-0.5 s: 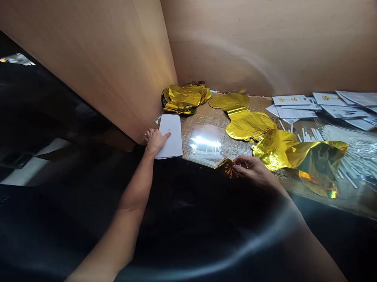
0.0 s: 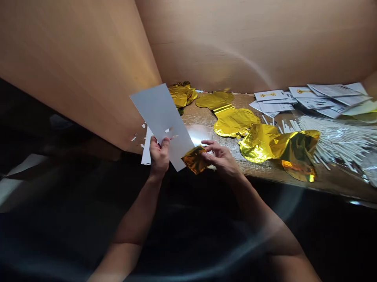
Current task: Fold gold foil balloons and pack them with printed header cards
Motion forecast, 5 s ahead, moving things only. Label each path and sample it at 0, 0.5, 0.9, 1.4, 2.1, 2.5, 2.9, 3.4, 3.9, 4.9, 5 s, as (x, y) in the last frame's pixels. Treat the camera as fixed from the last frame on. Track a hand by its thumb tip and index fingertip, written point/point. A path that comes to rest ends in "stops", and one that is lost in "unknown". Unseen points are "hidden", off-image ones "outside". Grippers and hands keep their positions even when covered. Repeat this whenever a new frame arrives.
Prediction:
gold foil balloon: (281, 147) (281, 147) (281, 147) (275, 144) (286, 113) stops
white printed header card: (165, 128) (219, 184) (226, 170) (209, 164) (223, 156) (222, 154) (228, 166) (225, 171) (223, 149) (230, 178) (230, 177)
clear plastic bag: hidden hidden hidden hidden hidden (198, 145) (198, 145) (188, 141) (212, 162) (226, 164) (228, 167)
white plastic straw: hidden hidden hidden hidden (273, 132) (240, 154) hidden hidden hidden hidden hidden
left hand: (165, 137)/(163, 135) (216, 160)/(211, 164) (227, 153)/(220, 154) (210, 153)/(203, 147) (224, 147)/(221, 144) (222, 142)/(219, 141) (221, 149)/(216, 148) (181, 132)/(173, 135) (214, 157)/(211, 152) (226, 166)/(221, 155) (227, 166)/(223, 159)
right hand: (203, 154)/(205, 157) (221, 162)/(228, 168) (233, 163)/(235, 162) (296, 152)/(305, 137) (271, 141)/(273, 142) (238, 159)/(250, 166) (236, 164)/(230, 159) (234, 171)/(228, 166) (232, 145)/(226, 143) (236, 175)/(234, 179) (237, 173)/(235, 178)

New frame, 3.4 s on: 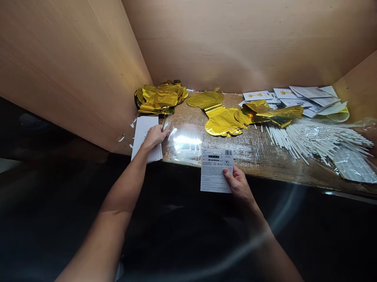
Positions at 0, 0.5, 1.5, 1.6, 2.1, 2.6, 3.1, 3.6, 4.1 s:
white printed header card: (216, 170) (213, 148) (220, 177) (220, 176) (222, 170) (232, 167) (236, 150) (237, 148) (234, 163)
clear plastic bag: (180, 141) (203, 161) (217, 162) (218, 165) (225, 166) (236, 164) (239, 151) (239, 147) (237, 161)
left hand: (172, 132)/(164, 134) (205, 156)/(203, 151) (217, 164)/(212, 154) (218, 165)/(214, 157) (227, 163)/(225, 160) (230, 183)/(237, 167) (235, 163)/(236, 163) (234, 158)/(237, 159) (230, 175)/(231, 172)
right hand: (225, 169)/(219, 164) (222, 144)/(216, 142) (226, 173)/(225, 177) (227, 171)/(225, 176) (229, 183)/(229, 182) (237, 180)/(235, 184) (240, 171)/(237, 175) (233, 165)/(229, 166) (248, 185)/(247, 182)

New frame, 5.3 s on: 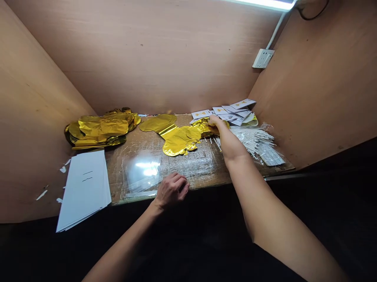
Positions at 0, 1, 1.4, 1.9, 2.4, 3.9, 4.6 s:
gold foil balloon: (207, 126) (188, 124) (182, 161) (180, 172) (184, 172) (184, 205) (172, 219)
left hand: (188, 184)/(188, 186) (176, 109)/(175, 107) (175, 184)/(180, 188) (173, 189)/(178, 189) (183, 194)/(189, 181) (178, 206)/(178, 192) (170, 217)/(177, 219)
right hand: (204, 127)/(208, 124) (198, 107)/(201, 102) (202, 181)/(197, 181) (194, 189)/(189, 189) (195, 176)/(197, 182) (183, 195)/(181, 187) (178, 211)/(179, 211)

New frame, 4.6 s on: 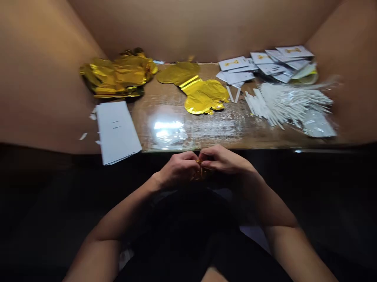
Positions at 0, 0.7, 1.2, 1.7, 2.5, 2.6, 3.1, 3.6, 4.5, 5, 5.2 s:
gold foil balloon: (199, 169) (191, 164) (164, 145) (204, 162) hidden hidden hidden hidden hidden hidden hidden
white printed header card: (118, 131) (120, 132) (123, 113) (196, 158) (198, 127) (193, 126) (196, 130) (206, 137) (183, 124) (197, 171) (206, 151)
clear plastic bag: hidden hidden hidden (166, 129) (166, 129) (166, 129) (166, 129) (163, 129) (157, 129) (188, 145) (206, 136)
white plastic straw: (230, 93) (230, 93) (230, 93) (230, 93) (234, 90) (235, 89) (208, 121) hidden hidden hidden hidden
left hand: (196, 168)/(202, 170) (126, 132)/(109, 131) (134, 131)/(137, 127) unknown
right hand: (205, 164)/(205, 165) (193, 159)/(198, 163) (173, 142)/(178, 145) (202, 150)/(206, 154) (230, 92)/(234, 94) (228, 92)/(232, 95) (203, 117)/(208, 126) (216, 132)/(210, 130) (193, 114)/(188, 117) (205, 154)/(200, 157) (210, 141)/(206, 146)

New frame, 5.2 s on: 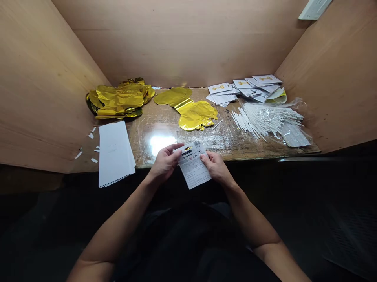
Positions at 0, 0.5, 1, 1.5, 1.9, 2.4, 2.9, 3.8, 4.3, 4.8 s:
white printed header card: (194, 164) (193, 167) (192, 169) (200, 161) (205, 163) (209, 159) (210, 158) (209, 141) stops
clear plastic bag: (187, 150) (188, 154) (188, 159) (200, 156) (208, 159) (211, 156) (213, 155) (211, 142) stops
left hand: (184, 149)/(184, 146) (186, 153)/(179, 150) (186, 149)/(186, 146) (205, 163)/(205, 162) (202, 150)/(197, 148) (210, 151)/(204, 147) (209, 170)/(210, 153) (210, 151)/(209, 148) (208, 146)/(210, 144) (208, 147)/(209, 146)
right hand: (199, 154)/(197, 159) (201, 160)/(201, 148) (200, 160)/(201, 149) (210, 166)/(211, 168) (215, 170)/(213, 172) (217, 167)/(215, 171) (213, 168)/(211, 167) (227, 161)/(221, 160) (212, 158)/(207, 160) (241, 154)/(240, 154)

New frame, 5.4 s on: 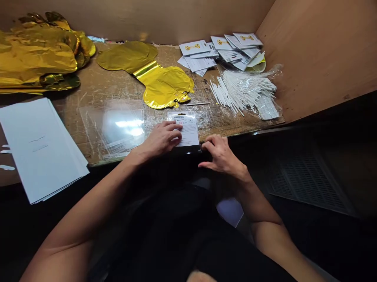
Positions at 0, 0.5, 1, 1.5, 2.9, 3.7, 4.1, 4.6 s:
gold foil balloon: (153, 76) (153, 76) (153, 76) (153, 76) (158, 81) (144, 57) (141, 31) (175, 98)
white printed header card: (184, 129) (181, 133) (223, 26) (232, 50) hidden hidden hidden hidden
clear plastic bag: (184, 129) (181, 132) (223, 26) (232, 50) hidden hidden hidden hidden
left hand: (180, 139)/(181, 141) (178, 143)/(183, 140) (146, 167)/(161, 153) (170, 108)/(171, 111) (157, 73)/(145, 81) (147, 72)/(137, 63) (144, 20)/(140, 14) (173, 120)/(173, 118)
right hand: (198, 166)/(199, 154) (195, 133)/(198, 132) (194, 109)/(203, 118) (250, 134)/(244, 135) (198, 107)/(197, 113) (198, 107)/(197, 113) (202, 94)/(199, 99) (194, 113)/(198, 105)

